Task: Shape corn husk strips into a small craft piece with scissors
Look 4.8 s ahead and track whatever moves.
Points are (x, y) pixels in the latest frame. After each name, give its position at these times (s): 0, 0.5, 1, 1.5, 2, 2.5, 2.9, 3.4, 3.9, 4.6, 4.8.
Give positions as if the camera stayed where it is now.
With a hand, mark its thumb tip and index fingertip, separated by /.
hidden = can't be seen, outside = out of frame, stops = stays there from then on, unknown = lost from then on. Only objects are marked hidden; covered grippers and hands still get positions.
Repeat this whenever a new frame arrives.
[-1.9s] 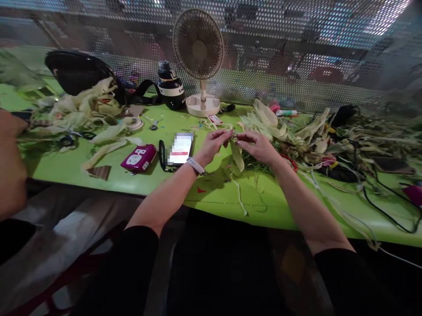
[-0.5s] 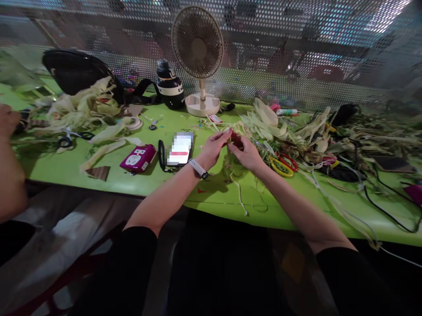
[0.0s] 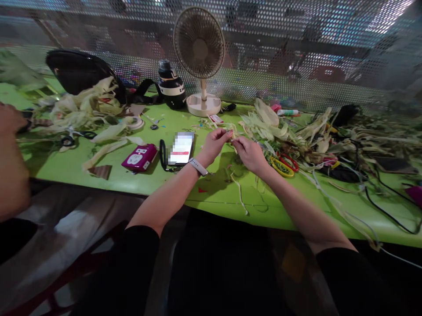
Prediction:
knotted corn husk strip craft piece: (232, 137) (238, 144) (236, 144) (235, 142) (238, 141) (238, 139) (237, 141) (231, 146) (239, 139) (240, 135) (243, 137)
left hand: (234, 132)/(228, 140) (238, 137)/(233, 144) (234, 134)/(228, 141) (235, 134)/(229, 141) (239, 135)/(231, 143) (236, 137)/(231, 141) (233, 139)/(228, 142) (233, 133)/(227, 141) (235, 142)/(229, 144) (233, 156)/(227, 155) (235, 153)/(232, 152)
right hand: (231, 140)/(234, 149) (237, 137)/(238, 143) (239, 141)/(239, 143) (237, 145)/(236, 146) (241, 138)/(240, 139) (242, 139)/(241, 140) (240, 139)/(240, 138) (233, 159)/(225, 152) (242, 133)/(241, 136) (239, 136)/(241, 140) (242, 134)/(243, 138)

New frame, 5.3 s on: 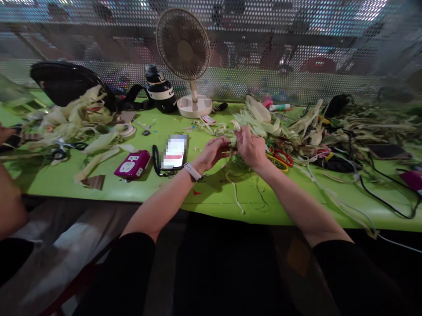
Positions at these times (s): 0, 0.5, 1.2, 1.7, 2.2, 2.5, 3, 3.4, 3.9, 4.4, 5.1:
knotted corn husk strip craft piece: (234, 139) (237, 135) (236, 135) (235, 144) (226, 142) (224, 139) (223, 135) (219, 136) (206, 125) (207, 124) (219, 136)
clump of thin green husk shreds: (246, 162) (246, 162) (246, 162) (246, 162) (246, 162) (246, 162) (246, 162) (246, 162) (246, 162) (255, 155) (254, 160)
left hand: (228, 142)/(226, 144) (233, 144)/(226, 144) (233, 139)/(228, 145) (235, 139)/(229, 145) (222, 128)/(209, 141) (218, 126)/(206, 139) (218, 126)/(214, 134) (219, 127)/(215, 132) (201, 116)/(198, 128) (202, 113)/(200, 126) (222, 127)/(216, 133)
right hand: (235, 133)/(236, 134) (236, 130)/(238, 134) (236, 131)/(236, 131) (233, 129)/(239, 139) (235, 122)/(223, 144) (225, 141)/(224, 151) (232, 143)/(233, 142) (228, 145)/(228, 146) (232, 136)/(227, 136) (245, 132)/(248, 134) (228, 140)/(229, 141)

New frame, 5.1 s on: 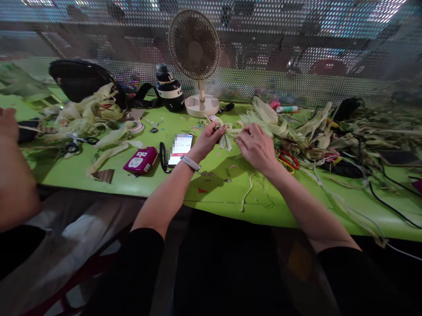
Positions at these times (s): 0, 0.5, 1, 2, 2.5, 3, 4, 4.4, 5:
knotted corn husk strip craft piece: (226, 135) (228, 140) (230, 140) (224, 146) (229, 151) (235, 144) (237, 142) (241, 139) (242, 137)
left hand: (229, 127)/(222, 133) (236, 134)/(229, 140) (231, 135)/(224, 140) (235, 134)/(229, 138) (234, 133)/(228, 138) (238, 139)/(233, 141) (240, 144)/(242, 142) (239, 140)/(240, 135) (239, 139)/(238, 139)
right hand: (235, 140)/(235, 141) (235, 144)/(239, 144) (235, 148)/(242, 147) (227, 147)/(227, 135) (231, 146)/(222, 142) (237, 143)/(233, 137) (244, 133)/(241, 135) (244, 130)/(245, 137) (244, 130)/(245, 136)

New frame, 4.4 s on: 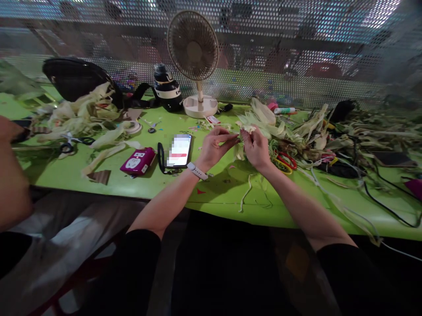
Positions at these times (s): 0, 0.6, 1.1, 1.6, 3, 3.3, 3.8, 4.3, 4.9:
knotted corn husk strip craft piece: (240, 140) (240, 138) (238, 140) (239, 137) (228, 134) (229, 132) (235, 136) stops
left hand: (237, 141)/(238, 136) (238, 140)/(237, 140) (239, 142)/(232, 138) (236, 141)/(231, 141) (223, 129)/(217, 127) (225, 131)/(217, 130) (234, 141)/(227, 138) (235, 141)/(227, 137) (239, 141)/(227, 137)
right hand: (242, 131)/(244, 138) (242, 131)/(244, 137) (243, 130)/(244, 135) (240, 132)/(241, 136) (237, 140)/(236, 146) (240, 130)/(242, 129) (239, 131)/(231, 132) (234, 136)/(236, 139) (234, 135)/(242, 132)

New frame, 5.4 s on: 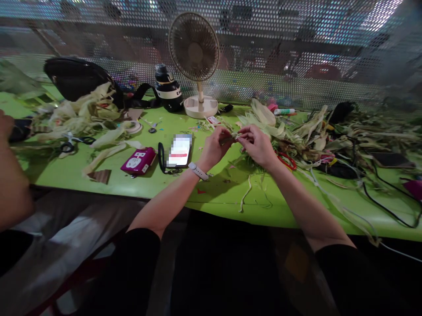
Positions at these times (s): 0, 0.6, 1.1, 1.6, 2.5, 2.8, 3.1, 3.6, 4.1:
knotted corn husk strip craft piece: (235, 136) (237, 138) (237, 141) (241, 145) (236, 152) (240, 155) (244, 154) (233, 141) (238, 146)
left hand: (236, 142)/(228, 138) (236, 144)/(230, 140) (236, 148)/(234, 142) (242, 153)/(236, 143) (236, 136)/(236, 144) (243, 145)/(239, 154) (247, 151)/(239, 157) (236, 134)/(229, 147) (242, 144)/(234, 154)
right hand: (234, 139)/(238, 135) (237, 137)/(241, 131) (239, 143)/(240, 142) (240, 137)/(242, 139) (236, 134)/(239, 140) (239, 132)/(241, 138) (244, 124)/(248, 134) (235, 142)/(242, 148) (240, 129)/(247, 140)

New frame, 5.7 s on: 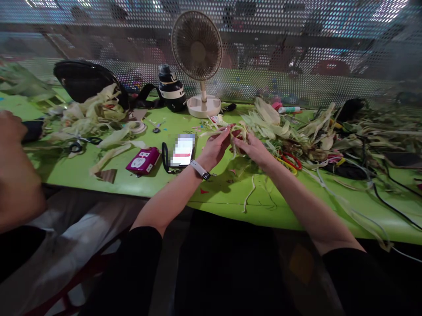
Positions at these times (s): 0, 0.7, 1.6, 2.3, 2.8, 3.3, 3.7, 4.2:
knotted corn husk strip craft piece: (237, 134) (232, 136) (242, 142) (246, 149) (247, 154) (245, 148) (248, 155) (249, 157)
left hand: (232, 129)/(233, 127) (233, 130)/(231, 128) (246, 145)/(240, 152) (252, 151)/(246, 157) (253, 155)/(243, 164) (247, 145)/(245, 150) (251, 154)/(248, 160) (247, 153)/(246, 154)
right hand: (230, 139)/(233, 143) (229, 146)/(233, 154) (245, 129)/(245, 132) (241, 129)/(239, 135) (237, 134)/(238, 140) (239, 139)/(249, 145) (246, 130)/(249, 131) (237, 142)/(238, 142)

